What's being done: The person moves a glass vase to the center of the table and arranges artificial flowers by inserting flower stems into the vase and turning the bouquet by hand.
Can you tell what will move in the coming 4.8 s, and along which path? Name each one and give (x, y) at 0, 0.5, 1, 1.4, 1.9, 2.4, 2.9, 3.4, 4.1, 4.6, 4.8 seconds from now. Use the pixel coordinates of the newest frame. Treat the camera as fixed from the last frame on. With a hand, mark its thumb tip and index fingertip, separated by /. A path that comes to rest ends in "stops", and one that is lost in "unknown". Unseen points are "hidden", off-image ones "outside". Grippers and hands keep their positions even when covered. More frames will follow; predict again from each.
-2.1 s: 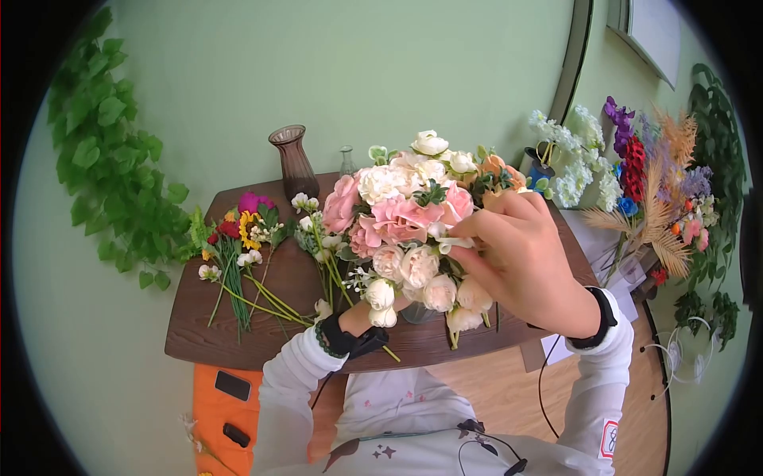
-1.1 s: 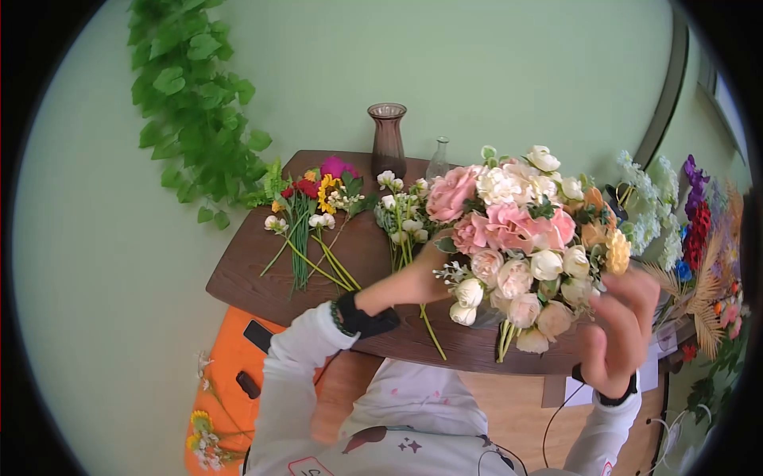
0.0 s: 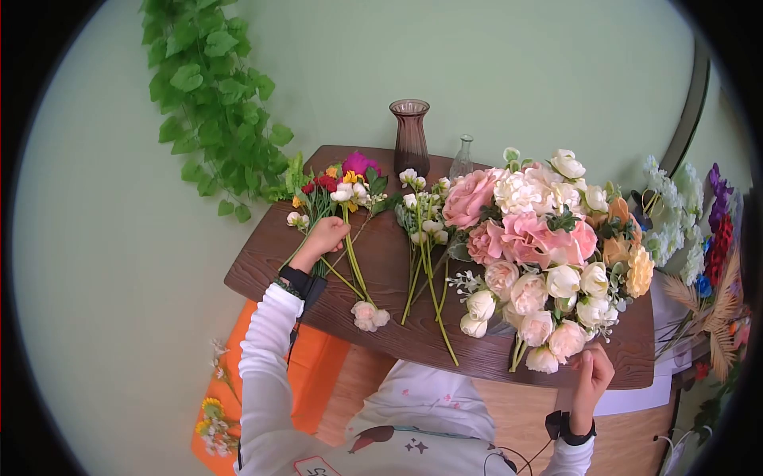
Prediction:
pink, white and peach bouquet: (546, 256) (546, 256) (546, 256) (546, 256) (546, 256) (538, 251) (526, 243) (532, 246) (563, 253) (555, 244) (551, 250)
white peony stem: (352, 244) (373, 224) (345, 189) (511, 344) (608, 414) (646, 354) (651, 360) (695, 283) (688, 269) (675, 279) (677, 273)
left hand: (350, 229)/(345, 236) (365, 200)/(364, 208) (330, 155)/(335, 165) (465, 336)/(463, 325) (503, 404)/(512, 388) (488, 321)/(493, 293) (448, 309)/(464, 296) (453, 243)/(463, 217) (429, 207)/(440, 183) (535, 309)/(586, 292) (522, 326)/(569, 331)
right hand: (586, 350)/(576, 363) (577, 350)/(568, 363) (578, 352)/(570, 362) (532, 397)/(529, 376) (603, 402)/(588, 392) (685, 350)/(673, 348) (698, 346)/(691, 345) (713, 330)/(713, 315) (662, 284)/(647, 257) (639, 278)/(626, 252) (641, 270)/(624, 242)

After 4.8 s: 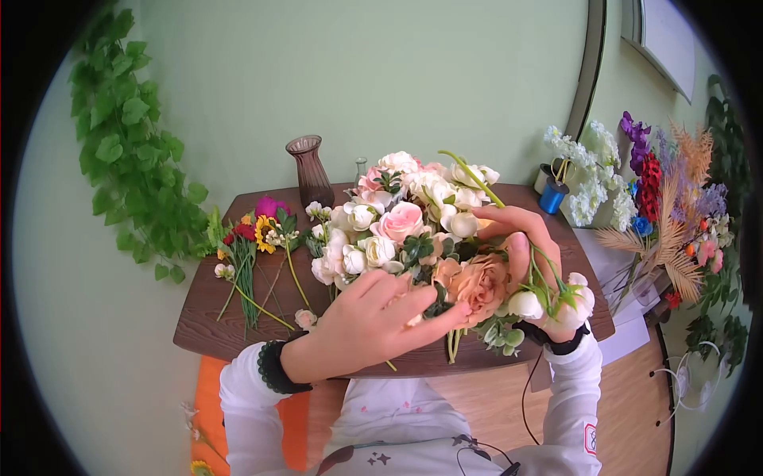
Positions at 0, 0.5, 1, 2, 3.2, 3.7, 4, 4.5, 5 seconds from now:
white peony stem: (510, 217) (573, 168) (594, 225) (547, 184) (438, 226) (438, 221) (440, 219) (445, 221) (450, 220)
left hand: (412, 315)/(458, 308) (412, 330)/(443, 329) (411, 334)/(440, 335) (407, 333)/(437, 339) (406, 329)/(440, 330) (404, 312)/(437, 304) (399, 308)/(435, 300) (401, 298)/(397, 231) (315, 241)/(317, 203)
right hand: (515, 230)/(490, 211) (622, 205)/(590, 173) (646, 226)/(613, 222) (511, 178)/(508, 190) (452, 242)/(449, 223) (459, 228)/(465, 231) (473, 217)/(471, 220) (471, 217)/(462, 206) (470, 213)/(462, 205)

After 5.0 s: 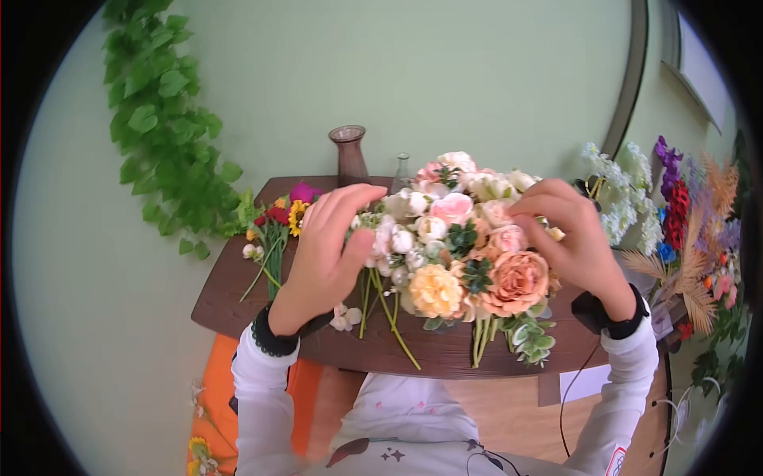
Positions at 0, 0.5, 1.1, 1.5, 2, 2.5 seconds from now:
pale pink peony stem: (340, 303) (340, 303) (320, 280) (322, 249) (286, 209) (540, 346)
left hand: (376, 233)/(378, 194) (338, 307)/(337, 293) (324, 283)/(333, 277) (320, 250)/(323, 244) (309, 222)/(316, 207) (472, 356)/(486, 337)
right hand: (525, 222)/(519, 214) (520, 226)/(506, 201) (538, 217)/(515, 205) (576, 206)/(549, 197) (557, 232)/(539, 214) (513, 346)/(513, 329)

